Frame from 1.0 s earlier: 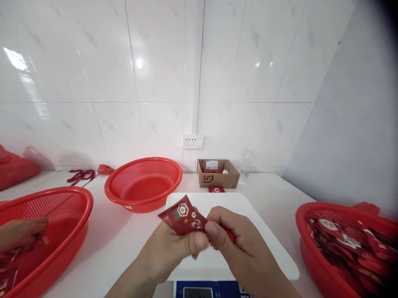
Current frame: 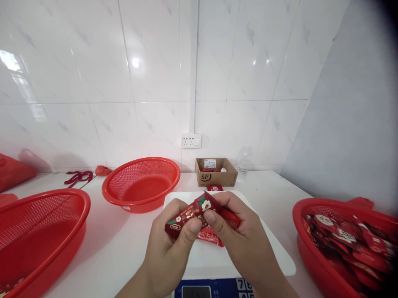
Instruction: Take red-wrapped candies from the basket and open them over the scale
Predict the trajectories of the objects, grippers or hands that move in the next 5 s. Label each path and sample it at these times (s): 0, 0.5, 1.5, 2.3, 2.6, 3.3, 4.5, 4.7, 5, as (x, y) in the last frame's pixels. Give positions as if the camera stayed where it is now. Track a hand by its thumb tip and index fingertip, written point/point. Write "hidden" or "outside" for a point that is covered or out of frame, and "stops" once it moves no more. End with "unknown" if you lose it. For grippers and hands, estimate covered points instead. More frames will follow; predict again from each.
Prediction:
dark red floral candy packet: (193, 215) (191, 221) (202, 214) (200, 218) (194, 205) (196, 208) (196, 203) (201, 200) (203, 202)
small bright red wrapped candy: (229, 218) (227, 219) (221, 221) (221, 226) (219, 217) (221, 220) (216, 214) (219, 216) (222, 217)
left hand: (198, 215)/(193, 228) (187, 209)/(182, 238) (197, 210)/(202, 209) (199, 218)/(190, 232) (193, 206)/(190, 219) (192, 213)/(193, 224) (194, 208)/(197, 218) (194, 206)/(193, 219) (199, 211)/(198, 224)
right hand: (202, 205)/(203, 211) (191, 229)/(189, 222) (191, 217)/(188, 205) (195, 215)/(186, 208) (195, 209)/(192, 214) (200, 216)/(193, 215) (198, 209)/(195, 211) (198, 211)/(194, 215) (203, 214)/(202, 219)

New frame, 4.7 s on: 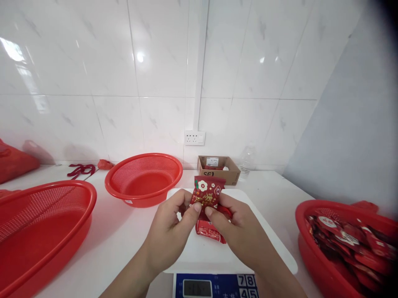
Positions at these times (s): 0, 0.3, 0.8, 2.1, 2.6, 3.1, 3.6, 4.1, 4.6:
dark red floral candy packet: (206, 195) (209, 198) (206, 201) (206, 198) (205, 195) (199, 199) (202, 205) (205, 211) (205, 215)
small bright red wrapped candy: (225, 212) (228, 213) (226, 218) (229, 218) (229, 217) (227, 220) (232, 215) (232, 221) (232, 224)
left hand: (199, 201)/(198, 214) (204, 207)/(203, 220) (201, 211)/(202, 229) (201, 207)/(204, 226) (200, 205)/(204, 224) (202, 208)/(205, 222) (209, 213)/(210, 224) (204, 218)/(206, 220) (208, 218)/(214, 220)
right hand: (204, 207)/(199, 210) (208, 210)/(208, 214) (207, 213)/(206, 220) (209, 209)/(202, 219) (209, 208)/(201, 219) (210, 211)/(211, 226) (215, 213)/(207, 215) (213, 218)/(212, 226) (211, 218)/(219, 229)

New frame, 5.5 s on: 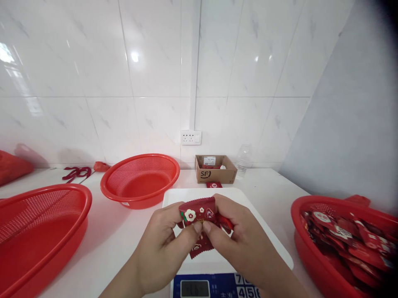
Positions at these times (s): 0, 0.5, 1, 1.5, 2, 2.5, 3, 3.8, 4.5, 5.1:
dark red floral candy packet: (200, 223) (202, 227) (200, 224) (200, 235) (199, 237) (200, 239) (204, 219) (201, 228) (195, 236) (205, 223)
small bright red wrapped candy: (226, 223) (228, 225) (226, 221) (223, 227) (224, 228) (225, 229) (230, 215) (226, 228) (222, 235) (233, 217)
left hand: (202, 222)/(209, 237) (203, 219)/(212, 235) (197, 215)/(197, 228) (198, 223)/(197, 242) (200, 215)/(199, 234) (199, 217)/(195, 245) (203, 212)/(203, 232) (204, 217)/(216, 223) (200, 212)/(211, 217) (204, 215)/(210, 225)
right hand: (207, 221)/(212, 230) (209, 221)/(210, 232) (206, 217)/(207, 226) (206, 224)/(211, 236) (207, 218)/(215, 237) (204, 218)/(210, 237) (208, 203)/(212, 220) (203, 222)/(195, 233) (193, 231)/(202, 244) (206, 204)/(204, 219)

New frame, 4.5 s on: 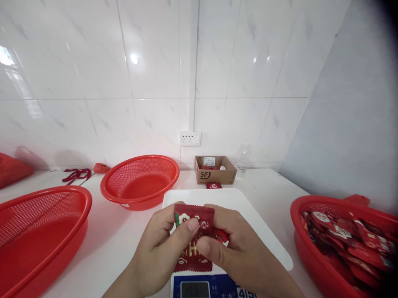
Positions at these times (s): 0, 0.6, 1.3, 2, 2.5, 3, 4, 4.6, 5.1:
dark red floral candy packet: (194, 237) (204, 224) (191, 208) (196, 212) (195, 211) (192, 219) (200, 224) (199, 224) (192, 220)
small bright red wrapped candy: (221, 235) (231, 218) (217, 231) (224, 236) (236, 215) (223, 237) hidden hidden hidden
left hand: (199, 213)/(210, 217) (203, 216)/(209, 226) (190, 201)/(202, 197) (199, 211)/(213, 223) (198, 206)/(190, 205) (186, 200)/(202, 208) (208, 223)/(198, 241) (209, 227)/(198, 252) (196, 219)/(201, 228)
right hand: (192, 232)/(201, 244) (205, 204)/(203, 220) (189, 224)/(193, 237) (192, 231)/(193, 249) (210, 203)/(210, 219) (194, 230)/(188, 233) (205, 215)/(207, 240) (205, 214)/(204, 238) (199, 216)/(202, 234)

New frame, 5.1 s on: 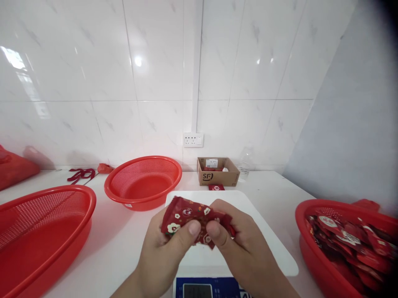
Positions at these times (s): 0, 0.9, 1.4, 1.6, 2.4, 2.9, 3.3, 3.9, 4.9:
dark red floral candy packet: (196, 221) (210, 237) (206, 233) (207, 222) (202, 210) (197, 223) (200, 240) (208, 216) (213, 228)
small bright red wrapped candy: hidden (235, 236) (233, 225) (230, 216) (227, 217) (222, 231) (228, 240) (235, 217) (236, 222)
left hand: (200, 220)/(205, 229) (206, 218)/(228, 227) (208, 215)/(221, 231) (210, 210)/(220, 217) (203, 205)/(208, 209) (196, 203)/(199, 215) (203, 217)/(212, 226) (217, 225)/(220, 212) (214, 219)/(210, 235)
right hand: (203, 217)/(206, 235) (199, 221)/(201, 241) (206, 209)/(210, 231) (209, 200)/(214, 221) (201, 208)/(201, 214) (195, 221)/(199, 235) (195, 231)/(192, 244) (207, 210)/(213, 221) (210, 206)/(216, 224)

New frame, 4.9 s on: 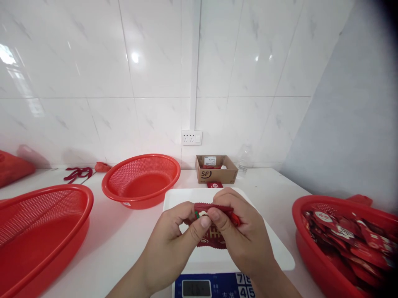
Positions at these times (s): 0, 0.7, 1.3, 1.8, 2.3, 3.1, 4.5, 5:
dark red floral candy packet: (211, 225) (195, 223) (200, 203) (200, 194) (189, 190) (192, 209) stops
small bright red wrapped candy: (235, 219) (219, 225) (223, 221) (225, 215) (225, 203) (215, 212) (211, 222) (209, 225)
left hand: (213, 216)/(208, 232) (193, 198)/(194, 220) (198, 203)/(205, 225) (197, 201)/(197, 225) (189, 193)/(181, 216) (213, 214)/(212, 198) (201, 216)/(204, 229) (198, 213)/(197, 237)
right hand: (209, 204)/(214, 221) (194, 219)/(199, 232) (198, 208)/(193, 220) (199, 205)/(198, 222) (207, 191)/(206, 191) (212, 200)/(211, 167) (198, 223)/(207, 244) (196, 228)/(205, 248)

